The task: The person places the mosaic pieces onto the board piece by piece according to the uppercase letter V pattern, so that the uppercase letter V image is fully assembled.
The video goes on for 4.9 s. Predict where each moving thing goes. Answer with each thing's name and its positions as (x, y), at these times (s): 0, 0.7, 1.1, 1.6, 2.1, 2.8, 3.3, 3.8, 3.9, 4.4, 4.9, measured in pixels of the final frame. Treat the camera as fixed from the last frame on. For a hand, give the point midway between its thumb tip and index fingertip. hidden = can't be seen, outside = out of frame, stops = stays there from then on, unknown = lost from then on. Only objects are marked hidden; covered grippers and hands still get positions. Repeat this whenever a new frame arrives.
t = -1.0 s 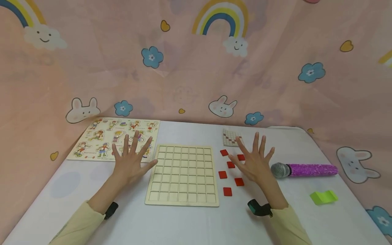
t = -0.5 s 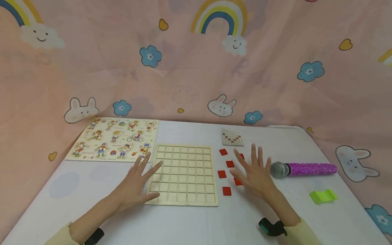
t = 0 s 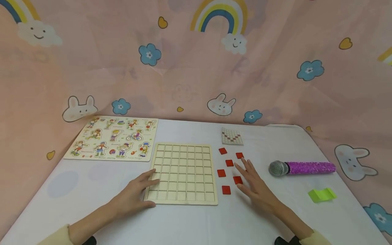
red square mosaic tile: (238, 180) (238, 180) (238, 180) (238, 180) (237, 180) (239, 177) (238, 180) (223, 182) (220, 182) (202, 183) (192, 186)
left hand: (164, 191) (160, 194) (156, 198) stops
right hand: (240, 173) (244, 177) (244, 179) (243, 180) (242, 180) (244, 177) (244, 177) (230, 179) (226, 179) (209, 181) (198, 182)

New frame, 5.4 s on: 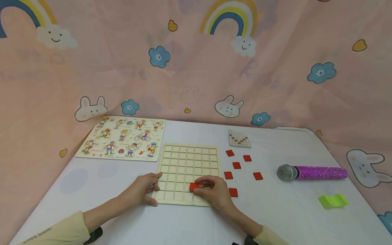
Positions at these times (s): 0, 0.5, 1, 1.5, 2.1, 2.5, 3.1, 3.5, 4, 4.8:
right hand: (200, 185) (198, 187) (197, 187) (198, 186) (199, 185) (199, 184) (211, 183) (223, 182) (239, 184) (240, 190)

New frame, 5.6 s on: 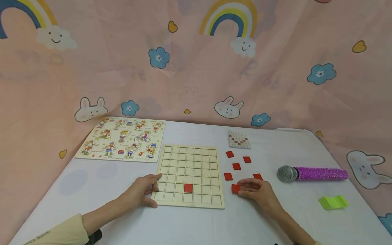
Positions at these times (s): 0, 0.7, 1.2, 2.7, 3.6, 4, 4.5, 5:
red square mosaic tile: (236, 189) (233, 186) (224, 183) (192, 177) (184, 178) (183, 178) stops
right hand: (243, 186) (241, 183) (232, 180) (200, 175) (191, 176) stops

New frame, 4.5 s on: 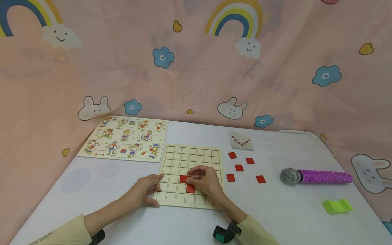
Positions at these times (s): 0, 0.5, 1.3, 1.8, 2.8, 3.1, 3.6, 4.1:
right hand: (193, 176) (193, 176) (212, 174) (226, 174) (236, 177) (237, 181) (238, 182) (237, 176)

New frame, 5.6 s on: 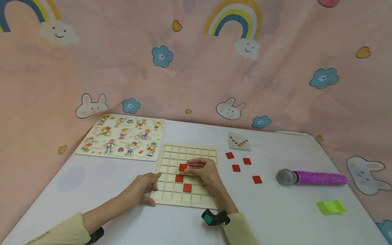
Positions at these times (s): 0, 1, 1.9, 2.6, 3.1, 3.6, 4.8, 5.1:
red square mosaic tile: (183, 167) (179, 168) (176, 170) (174, 170) stops
right hand: (192, 165) (187, 166) (184, 168) (184, 167) (184, 165) (187, 163) (251, 171) (257, 171)

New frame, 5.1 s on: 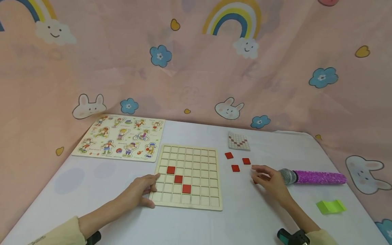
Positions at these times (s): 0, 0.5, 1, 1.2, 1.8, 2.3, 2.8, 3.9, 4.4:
red square mosaic tile: (255, 181) (251, 186) (249, 187) (249, 187) (249, 188) (249, 185) (244, 179) (220, 170) (208, 165)
right hand: (257, 171) (253, 182) (255, 185) (255, 184) (256, 187) (255, 183) (250, 179) (227, 170) (215, 164)

